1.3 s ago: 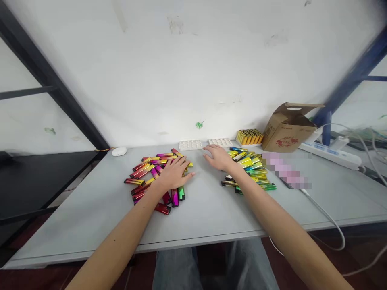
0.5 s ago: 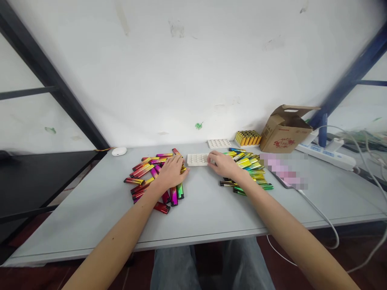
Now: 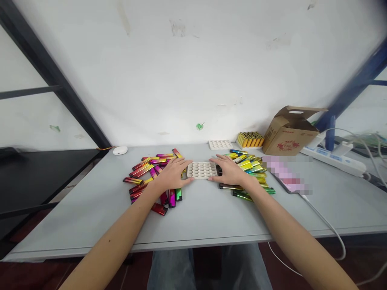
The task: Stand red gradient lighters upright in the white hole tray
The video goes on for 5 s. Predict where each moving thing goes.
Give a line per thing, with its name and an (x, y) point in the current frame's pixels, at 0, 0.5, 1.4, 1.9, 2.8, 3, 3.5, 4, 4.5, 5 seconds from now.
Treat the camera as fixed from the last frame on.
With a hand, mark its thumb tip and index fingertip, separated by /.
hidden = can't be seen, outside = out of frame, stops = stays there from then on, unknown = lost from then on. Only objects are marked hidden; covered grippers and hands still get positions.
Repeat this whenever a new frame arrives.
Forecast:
red gradient lighter: (177, 153) (177, 153) (177, 153) (188, 156) (202, 155) (211, 145) (214, 147) (214, 151) (212, 151) (209, 154)
left hand: (193, 179)/(194, 164) (194, 182)/(194, 164) (184, 164)/(183, 158) (186, 165)/(188, 156) (185, 164)/(185, 161) (179, 159)/(180, 157) (180, 162)/(182, 160) stops
right hand: (210, 180)/(209, 161) (211, 182)/(208, 164) (212, 165)/(209, 163) (198, 162)/(195, 157) (204, 156)/(203, 155) (208, 149)/(208, 145) (211, 149)/(206, 144) (214, 142)/(217, 156) (211, 146)/(214, 155) (206, 147)/(209, 157)

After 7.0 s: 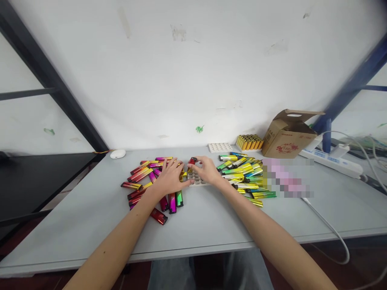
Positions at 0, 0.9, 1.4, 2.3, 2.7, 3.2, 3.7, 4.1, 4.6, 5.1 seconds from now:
red gradient lighter: (138, 168) (138, 168) (144, 163) (146, 148) (195, 162) (195, 171) (184, 167) (176, 165) (179, 167) (181, 170)
left hand: (193, 180)/(186, 170) (184, 166)/(181, 162) (146, 160)/(147, 161) (147, 148)/(144, 145) (195, 167)/(186, 167) (202, 176)/(203, 179) (178, 155)/(184, 171) (175, 158)/(177, 167) (180, 163)/(182, 168) (183, 163)/(184, 173)
right hand: (189, 164)/(188, 167) (200, 165)/(200, 152) (212, 163)/(209, 158) (213, 162)/(209, 160) (205, 165)/(199, 166) (203, 167)/(197, 169) (210, 158)/(206, 162) (210, 161)/(207, 165) stops

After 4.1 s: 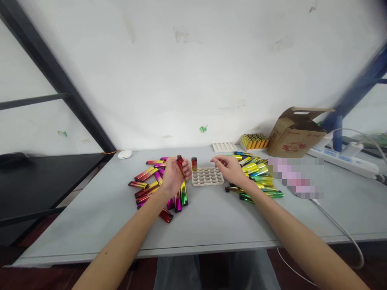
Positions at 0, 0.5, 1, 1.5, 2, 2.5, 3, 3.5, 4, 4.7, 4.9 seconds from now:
red gradient lighter: (180, 164) (183, 166) (185, 170) (186, 170) (186, 170) (189, 175) (197, 174) (210, 157) (201, 165) stops
left hand: (179, 157)/(182, 166) (184, 162)/(186, 168) (187, 163)/(188, 172) (187, 164)/(188, 173) (187, 166)/(189, 172) (183, 157)/(194, 180) (195, 168)/(205, 176) (192, 164)/(196, 162) (180, 162)/(184, 163) (168, 152)/(170, 152) (163, 155)/(166, 155)
right hand: (214, 160)/(211, 164) (214, 160)/(212, 163) (214, 161)/(211, 165) (214, 162)/(211, 166) (214, 163)/(212, 166) (208, 167)/(203, 164) (197, 180)/(197, 173) (215, 153)/(208, 151) (204, 165)/(199, 166) (207, 168)/(205, 157) (211, 166)/(209, 158)

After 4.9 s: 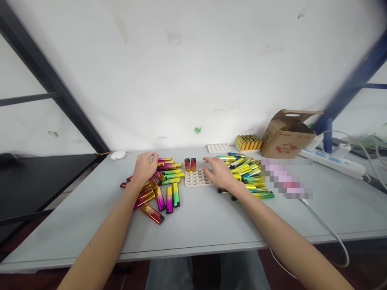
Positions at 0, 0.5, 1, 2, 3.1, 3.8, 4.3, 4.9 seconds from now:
magenta-gold gradient lighter: (163, 160) (163, 160) (169, 154) (164, 160) stops
red gradient lighter: hidden hidden hidden hidden hidden (145, 155) (160, 162) (163, 160)
left hand: (157, 156)/(160, 157) (166, 168)/(170, 169) (168, 157)/(161, 149) (170, 167)/(169, 159) unknown

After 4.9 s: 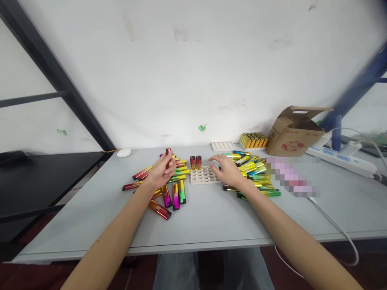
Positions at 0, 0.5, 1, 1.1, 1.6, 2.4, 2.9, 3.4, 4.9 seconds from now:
red gradient lighter: (168, 156) (171, 160) (189, 172) (191, 174) (192, 176) (190, 168) (194, 171) (198, 171) (204, 161)
red gradient lighter: (142, 173) (142, 173) (142, 173) (142, 173) (142, 173) (142, 173) (142, 173) (142, 173) (144, 165)
left hand: (172, 151)/(173, 156) (167, 149)/(171, 161) (191, 166)/(191, 175) (193, 168)/(193, 176) (194, 169)/(194, 177) (190, 161)/(195, 166) (201, 172)/(203, 175) (205, 176)/(206, 174) (147, 166)/(146, 164)
right hand: (211, 164)/(208, 162) (211, 165)/(208, 162) (210, 166)/(207, 163) (210, 166)/(207, 163) (210, 166)/(207, 163) (211, 164)/(208, 161) (206, 164)/(201, 158) (200, 167)/(201, 162) (211, 163)/(210, 148)

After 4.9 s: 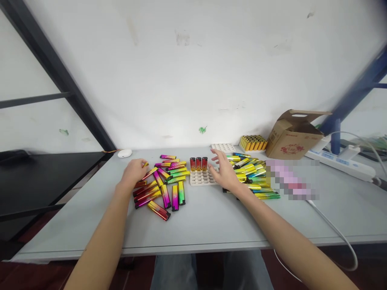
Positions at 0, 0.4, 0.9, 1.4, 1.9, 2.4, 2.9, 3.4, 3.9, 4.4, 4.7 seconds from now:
red gradient lighter: (145, 166) (163, 149) (196, 164) (192, 173) (188, 172) (189, 175) (190, 176) (193, 176) (196, 173) (212, 159) (212, 162)
left hand: (148, 167)/(147, 165) (161, 151)/(153, 148) (196, 170)/(190, 164) (192, 165)/(198, 178) (186, 165)/(189, 175) (190, 167)/(191, 176) (190, 166)/(193, 178) (199, 170)/(199, 174) (205, 177)/(208, 177) (193, 166)/(194, 164) (175, 159)/(177, 158)
right hand: (211, 165)/(211, 150) (211, 165)/(209, 154) (208, 164)/(206, 161) (221, 154)/(210, 153) (231, 148)/(218, 149) (230, 148)/(217, 149) (227, 149)/(216, 151) (216, 154)/(211, 156) (201, 170)/(199, 164) (217, 154)/(218, 150) (214, 159)/(214, 156)

